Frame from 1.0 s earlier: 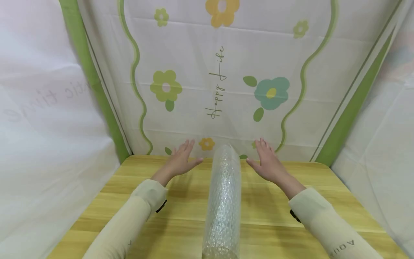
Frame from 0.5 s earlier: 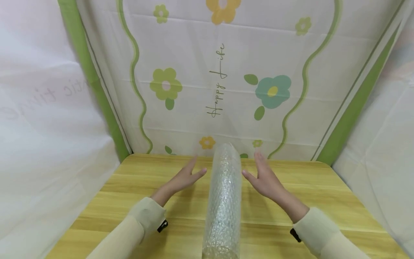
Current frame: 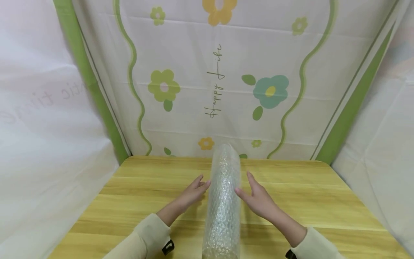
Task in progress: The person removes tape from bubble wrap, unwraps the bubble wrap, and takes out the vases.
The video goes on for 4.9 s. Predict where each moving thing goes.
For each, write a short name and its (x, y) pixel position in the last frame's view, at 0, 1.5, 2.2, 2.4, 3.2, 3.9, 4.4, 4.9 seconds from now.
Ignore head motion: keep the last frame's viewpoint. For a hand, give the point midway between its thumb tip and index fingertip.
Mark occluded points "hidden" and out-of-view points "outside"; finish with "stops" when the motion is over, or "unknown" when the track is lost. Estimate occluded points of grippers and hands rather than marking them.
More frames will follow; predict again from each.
left hand: (206, 180) (215, 184) (216, 184) unknown
right hand: (243, 180) (232, 194) (234, 194) (233, 194) (233, 197) (235, 196) (238, 183) (236, 182)

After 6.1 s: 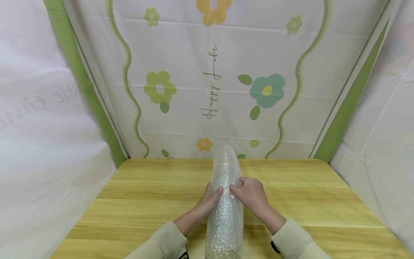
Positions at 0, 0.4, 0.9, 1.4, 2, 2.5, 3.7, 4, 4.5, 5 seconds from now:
right hand: (234, 187) (237, 191) (238, 191) (242, 189) (240, 180) (238, 168) (236, 173) (235, 177) (242, 177) (243, 177)

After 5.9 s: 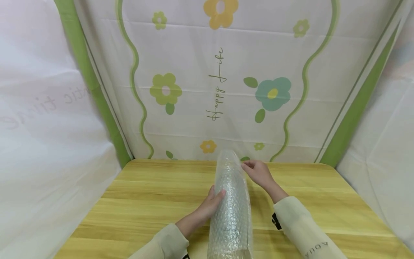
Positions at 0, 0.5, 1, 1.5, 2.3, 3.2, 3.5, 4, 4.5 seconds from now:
clear bubble wrap sheet: (231, 206) (231, 206) (232, 207) (232, 206) (231, 207) (232, 207) (235, 207) (238, 208) (239, 208)
right hand: (243, 165) (239, 164) (239, 167) (240, 171) (245, 174) (247, 169) (249, 169) (253, 171) (256, 173)

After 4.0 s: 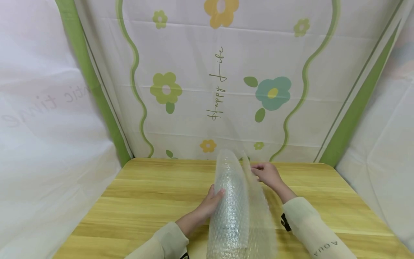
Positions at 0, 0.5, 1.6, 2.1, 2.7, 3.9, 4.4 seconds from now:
right hand: (252, 170) (256, 172) (265, 184) (270, 186) (261, 195) unknown

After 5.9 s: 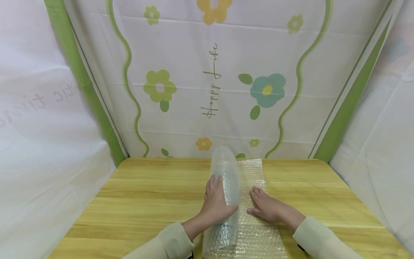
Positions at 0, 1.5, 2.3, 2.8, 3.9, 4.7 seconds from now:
left hand: (228, 191) (219, 189) (233, 203) (229, 199) (230, 203) (224, 200)

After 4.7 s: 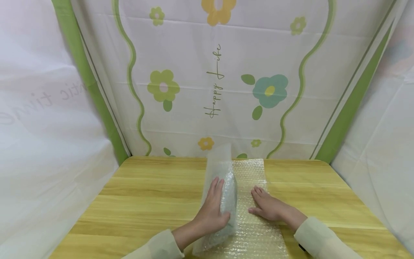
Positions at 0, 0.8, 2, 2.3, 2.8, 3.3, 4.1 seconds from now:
clear bubble wrap sheet: (235, 206) (237, 207) (231, 207) (228, 207) (225, 207) (222, 206) (217, 207)
left hand: (226, 198) (226, 199) (199, 190) (191, 187) (176, 181) (169, 180) (163, 192)

